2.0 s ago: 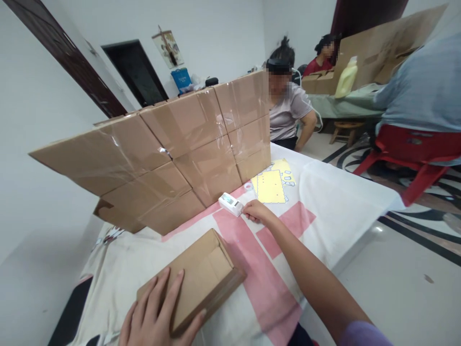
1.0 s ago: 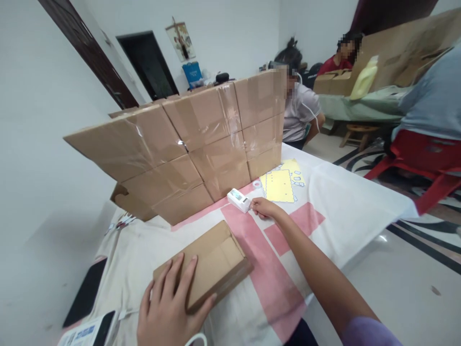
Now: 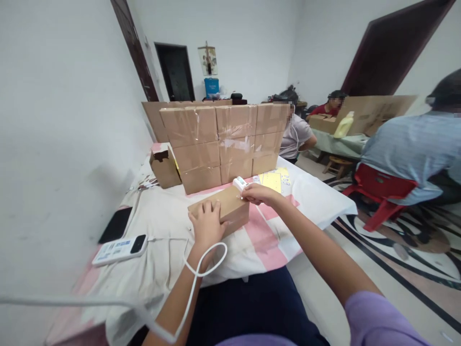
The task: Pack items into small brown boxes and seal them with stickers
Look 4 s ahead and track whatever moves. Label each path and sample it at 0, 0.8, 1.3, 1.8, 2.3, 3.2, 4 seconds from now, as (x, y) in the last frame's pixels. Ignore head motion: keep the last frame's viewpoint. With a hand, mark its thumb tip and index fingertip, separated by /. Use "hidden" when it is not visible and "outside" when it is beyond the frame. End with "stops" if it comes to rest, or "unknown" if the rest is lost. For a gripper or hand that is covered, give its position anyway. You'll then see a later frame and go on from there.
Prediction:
small brown cardboard box: (220, 213) (224, 212) (223, 212) (217, 214) (210, 218) stops
small blue-edged white sticker: (278, 196) (278, 196) (278, 196) (278, 196) (263, 199) (236, 209) (234, 208)
strip of clear tape: (241, 196) (225, 201) (225, 197) hidden hidden hidden hidden
right hand: (239, 198)/(249, 194) (224, 204)/(228, 199) (236, 203)/(224, 197) (272, 216)/(266, 214) (269, 193)/(268, 194) (245, 202)/(243, 198) (248, 209)/(240, 205)

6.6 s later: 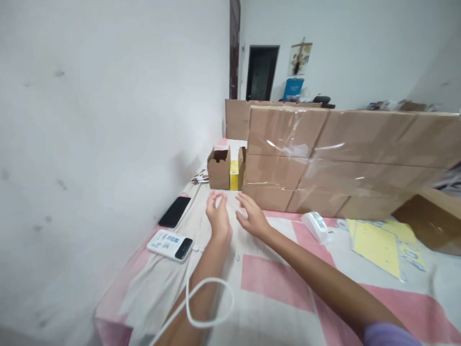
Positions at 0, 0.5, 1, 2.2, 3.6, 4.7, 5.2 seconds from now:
small brown cardboard box: (219, 169) (218, 169) (218, 170) (321, 285) (344, 310) (328, 304) (323, 289)
white and maroon snack bag: (200, 177) (201, 177) (202, 163) (280, 205) (335, 263) hidden (371, 305)
left hand: (229, 197)/(228, 193) (210, 176)/(207, 172) (204, 167)/(200, 166) (259, 229)/(260, 219) (299, 268)/(280, 214) (307, 250)/(293, 225) (304, 240)/(284, 226)
right hand: (239, 212)/(235, 197) (222, 176)/(227, 163) (220, 179)/(227, 167) outside (393, 268)/(374, 236) (398, 314)/(414, 328) (435, 311)/(410, 300)

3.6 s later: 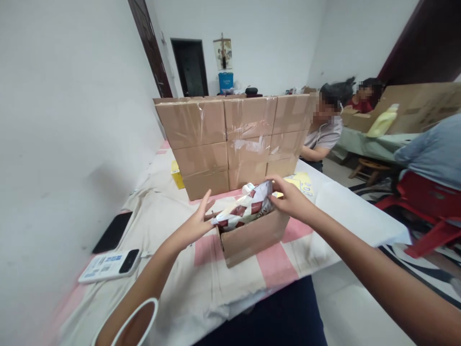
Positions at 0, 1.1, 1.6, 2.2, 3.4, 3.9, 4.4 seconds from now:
small brown cardboard box: (254, 234) (256, 236) (255, 227) (257, 230) (253, 220) (248, 224) (250, 223)
white and maroon snack bag: (243, 207) hidden (259, 221) (259, 221) hidden hidden hidden
left hand: (222, 221)/(210, 189) (228, 207)/(222, 194) (227, 201)/(219, 198) (222, 199)/(221, 204) (240, 243)/(249, 217) (236, 241)/(246, 217) (237, 239)/(248, 216)
right hand: (272, 195)/(261, 180) (270, 218)/(281, 223) (283, 208)/(280, 209) (279, 218)/(263, 209) (273, 210)/(268, 194) (254, 188)/(256, 189) (251, 185)/(254, 187)

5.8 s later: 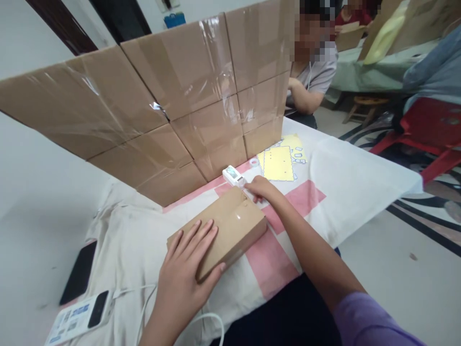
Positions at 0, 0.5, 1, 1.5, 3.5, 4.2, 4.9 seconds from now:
left hand: (218, 258)/(218, 227) (220, 258)/(218, 228) (218, 259)/(217, 229) (218, 259)/(218, 229) (218, 253)/(219, 226) (218, 252)/(218, 228) (218, 248)/(215, 223)
right hand: (244, 187)/(249, 192) (242, 184)/(238, 182) (247, 184)/(248, 189) (245, 188)/(245, 189) (242, 186)/(245, 194) (246, 189)/(246, 192) (254, 183)/(258, 189)

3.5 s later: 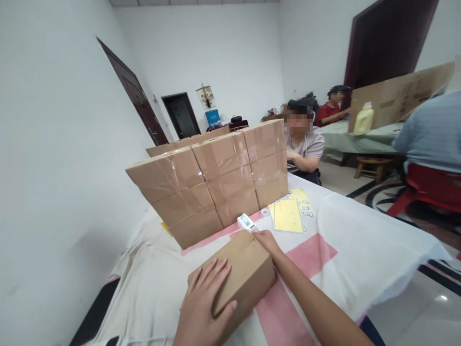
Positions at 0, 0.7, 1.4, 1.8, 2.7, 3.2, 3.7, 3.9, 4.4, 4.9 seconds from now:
small brown cardboard box: (234, 276) (232, 275) (231, 277) (232, 293) (220, 286) stops
strip of clear tape: (254, 232) (255, 233) (261, 230) (264, 256) (236, 322) (237, 317) (231, 325) (226, 322) (221, 337) (220, 343)
left hand: (229, 297)/(232, 266) (229, 296)/(231, 266) (230, 292)/(229, 263) (235, 281)/(234, 256) (228, 308)/(233, 315) (232, 312)/(237, 322) (223, 321)/(229, 345) (214, 318)/(222, 336) (216, 337)/outside outside
right hand: (253, 234)/(255, 242) (257, 237)/(256, 240) (262, 230)/(266, 236) (272, 251)/(278, 270) (243, 331)/(249, 329) (248, 329)/(243, 338) outside (241, 343)/(241, 326) outside outside

